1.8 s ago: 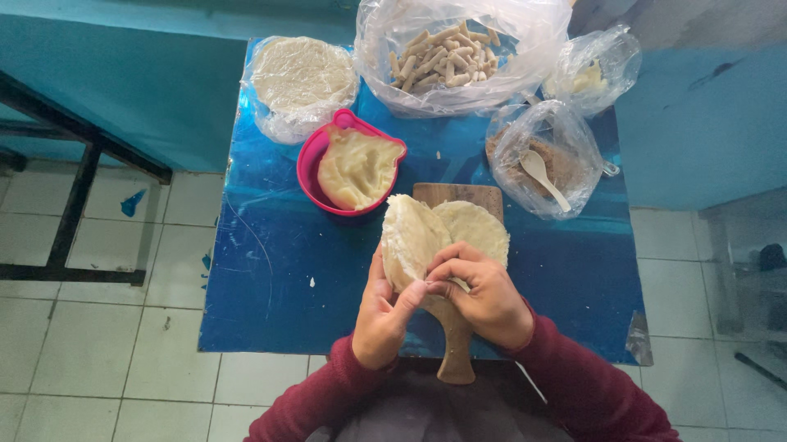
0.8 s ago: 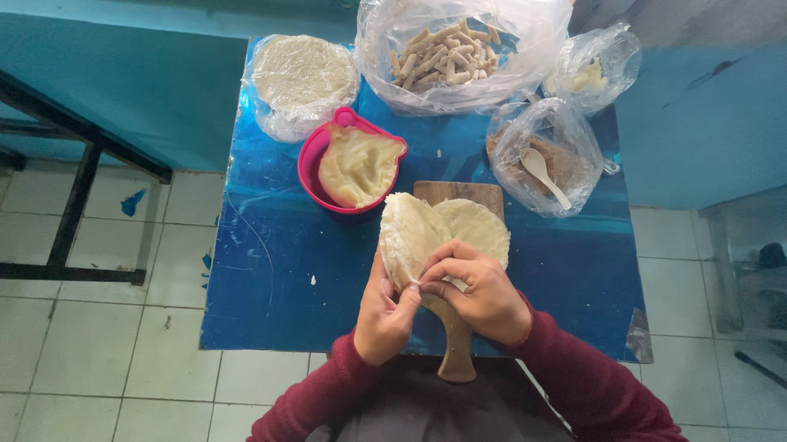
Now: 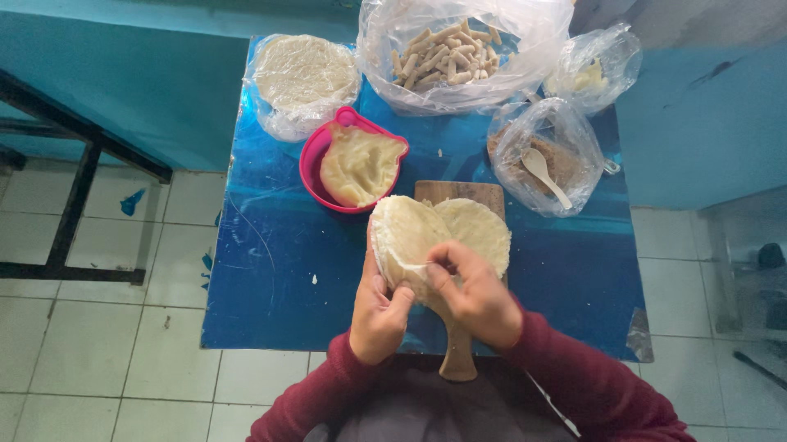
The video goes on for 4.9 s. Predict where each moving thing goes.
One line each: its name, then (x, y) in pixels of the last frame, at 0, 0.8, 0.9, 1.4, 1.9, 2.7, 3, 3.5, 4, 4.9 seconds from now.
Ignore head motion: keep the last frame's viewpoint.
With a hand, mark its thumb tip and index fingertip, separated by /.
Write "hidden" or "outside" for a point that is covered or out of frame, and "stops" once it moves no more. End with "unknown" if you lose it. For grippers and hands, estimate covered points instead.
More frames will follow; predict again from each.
stack of round pastry wrappers: (403, 246) (407, 264) (408, 266) (417, 272) (420, 273) (327, 279) (304, 274) (313, 265) (345, 267) (423, 262)
thin round pastry wrapper: hidden (423, 243) (426, 244) (439, 242) (475, 251) (510, 198) (469, 209) (464, 231) (464, 240) (464, 240)
left hand: (407, 290)/(378, 218) (413, 299)/(398, 222) (411, 299)/(397, 223) (427, 296)/(416, 243) (396, 274)/(399, 241) (297, 275)/(300, 246) (269, 276)/(269, 246) (283, 267)/(281, 239) (317, 267)/(323, 239) (407, 283)/(426, 260)
right hand: (429, 274)/(426, 263) (420, 269)/(436, 247) (426, 258)/(438, 247) (430, 261)/(445, 246) (507, 216)/(478, 213) (527, 156)/(523, 160) (457, 241)/(461, 218) (441, 267)/(447, 258) (448, 269)/(456, 252) (456, 261)/(452, 259)

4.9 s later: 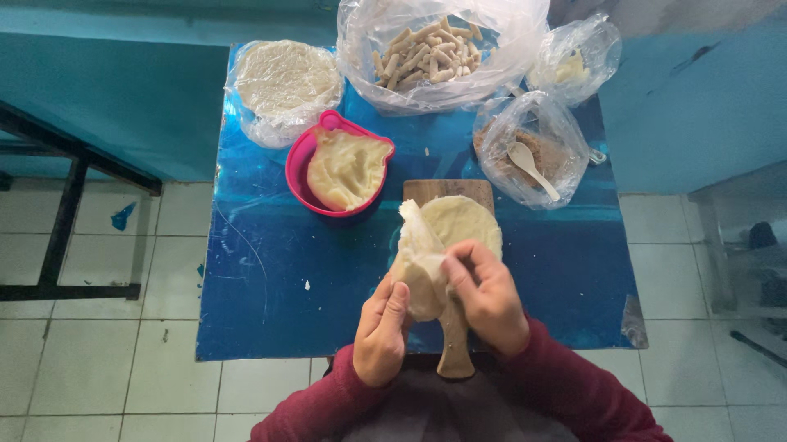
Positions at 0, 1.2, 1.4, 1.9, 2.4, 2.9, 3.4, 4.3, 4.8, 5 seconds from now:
stack of round pastry wrappers: (416, 264) (341, 271) (315, 274) (316, 271) (347, 279) (373, 282) (393, 266) (403, 257) (435, 273) (415, 259)
thin round pastry wrapper: (425, 253) (479, 214) (536, 161) (451, 226) (448, 232) stops
left hand: (400, 286)/(419, 262) (275, 272)/(305, 239) (252, 277)/(280, 242) (254, 277)/(280, 242) (286, 274)/(316, 244) (314, 273)/(346, 248) (335, 261)/(389, 241) (410, 304)/(387, 240) (377, 275)/(405, 246) (373, 268)/(418, 250)
right hand: (448, 261)/(444, 260) (519, 171)/(512, 177) (523, 144)/(520, 141) (448, 273)/(442, 261) (431, 286)/(433, 259) (434, 273)/(432, 259) (420, 327)/(414, 308) (430, 309)/(427, 278) (465, 236)/(453, 219) (440, 269)/(448, 245)

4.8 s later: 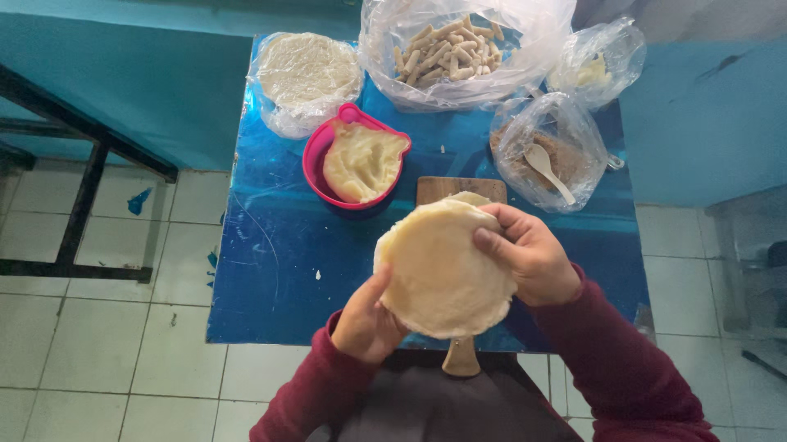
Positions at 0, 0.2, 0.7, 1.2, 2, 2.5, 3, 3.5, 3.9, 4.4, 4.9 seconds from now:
stack of round pastry wrappers: (444, 269) (424, 254) (421, 241) (434, 243) (430, 244) (417, 274) (407, 280) (303, 260) (293, 263) (309, 258) (345, 257)
thin round pastry wrapper: hidden hidden hidden hidden hidden (443, 264) (462, 270) (527, 230) (451, 236) (462, 231) (471, 231)
left hand: (386, 267)/(415, 241) (383, 260)/(428, 245) (400, 279)/(433, 249) (415, 286)/(430, 252) (424, 291)/(441, 278) (393, 291)/(418, 273) (356, 266)/(390, 247) (252, 276)/(276, 240) (240, 281)/(260, 247) (254, 274)/(278, 242) (287, 269)/(315, 236)
right hand: (476, 234)/(465, 216) (449, 265)/(458, 241) (428, 289)/(432, 274) (432, 287)/(433, 277) (437, 286)/(438, 278) (470, 249)/(446, 239) (493, 237)/(472, 238) (538, 215)/(533, 220) (471, 213)/(471, 221) (482, 228)/(483, 216) (473, 248)/(481, 199)

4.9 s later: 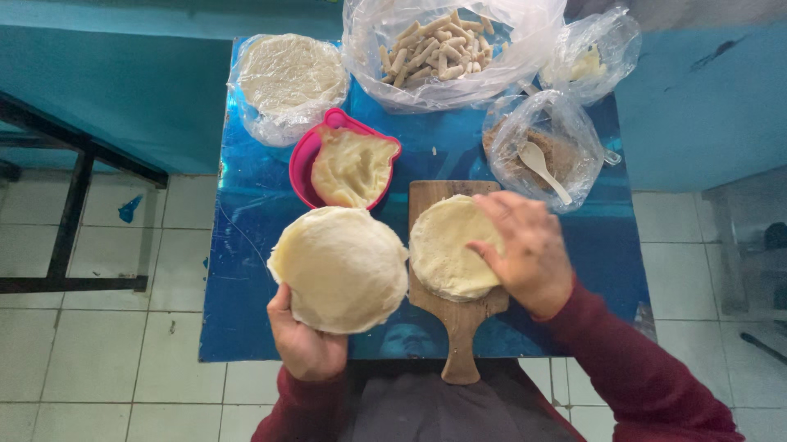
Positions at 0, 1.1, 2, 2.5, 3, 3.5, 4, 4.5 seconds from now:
stack of round pastry wrappers: (338, 269) (419, 262) (427, 269) (433, 272) (436, 276) (403, 291) (271, 273) (279, 273)
thin round pastry wrapper: hidden hidden hidden hidden (451, 287) (459, 284) (532, 250) (454, 247)
left hand: (279, 285)/(307, 248) (423, 307)/(422, 259) (421, 315)/(421, 260) (417, 318)/(427, 263) (429, 312)/(426, 266) (353, 285)/(382, 254) (217, 298)/(239, 250) (238, 291)/(260, 252)
right hand: (470, 254)/(476, 205) (436, 305)/(434, 298) (438, 324)/(432, 314) (443, 314)/(438, 309) (452, 306)/(452, 272) (495, 258)/(473, 251) (535, 229)/(527, 220) (470, 225)/(466, 217)

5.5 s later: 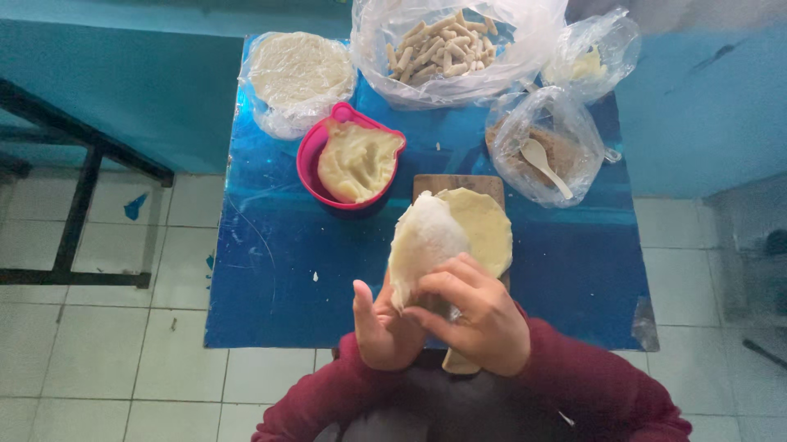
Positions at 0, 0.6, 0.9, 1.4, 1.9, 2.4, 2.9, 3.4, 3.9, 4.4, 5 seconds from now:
stack of round pastry wrappers: (425, 248) (427, 256) (431, 255) (436, 260) (437, 266) (437, 267) (432, 262) (429, 261) (430, 255) (430, 269) (416, 279)
left hand: (351, 281)/(415, 245) (415, 298)/(427, 243) (422, 312)/(424, 238) (430, 307)/(430, 244) (433, 297)/(424, 272) (438, 302)/(423, 275) (420, 296)/(396, 251) (417, 294)/(379, 245) (422, 298)/(395, 255) (451, 306)/(413, 254) (402, 287)/(423, 263)
right hand: (418, 310)/(425, 289) (436, 304)/(429, 298) (435, 307)/(431, 297) (440, 308)/(435, 303) (452, 286)/(444, 282) (453, 288)/(458, 271) (441, 290)/(451, 270) (436, 287)/(439, 251) (440, 297)/(436, 268) (447, 270)/(435, 257) (445, 279)/(432, 255)

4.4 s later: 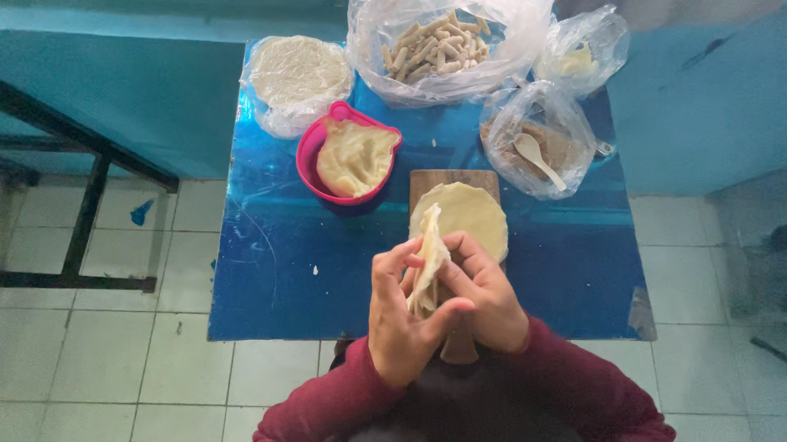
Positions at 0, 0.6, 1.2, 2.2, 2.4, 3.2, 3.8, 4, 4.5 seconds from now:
stack of round pastry wrappers: (427, 258) (414, 268) (374, 257) (265, 254) (277, 250) (414, 221) (414, 237) (410, 247) (421, 262)
thin round pastry wrapper: hidden (438, 268) (433, 257) (446, 232) (449, 229) (467, 196) stops
thin round pastry wrapper: hidden hidden hidden hidden hidden hidden (425, 235) (438, 238) (454, 248)
left hand: (447, 292)/(410, 243) (400, 274)/(420, 252) (321, 252)/(356, 222) (207, 276)/(232, 231) (223, 269)/(248, 229) (373, 247)/(410, 208) (392, 252)/(410, 210) (382, 248)/(415, 219) (383, 258)/(421, 235)
right hand: (444, 259)/(432, 248) (441, 267)/(429, 245) (474, 248)/(446, 228) (457, 206)/(455, 212) (466, 204)/(468, 205) (415, 278)/(422, 258) (436, 265)/(431, 262) (465, 224)/(454, 219) (464, 229)/(458, 233)

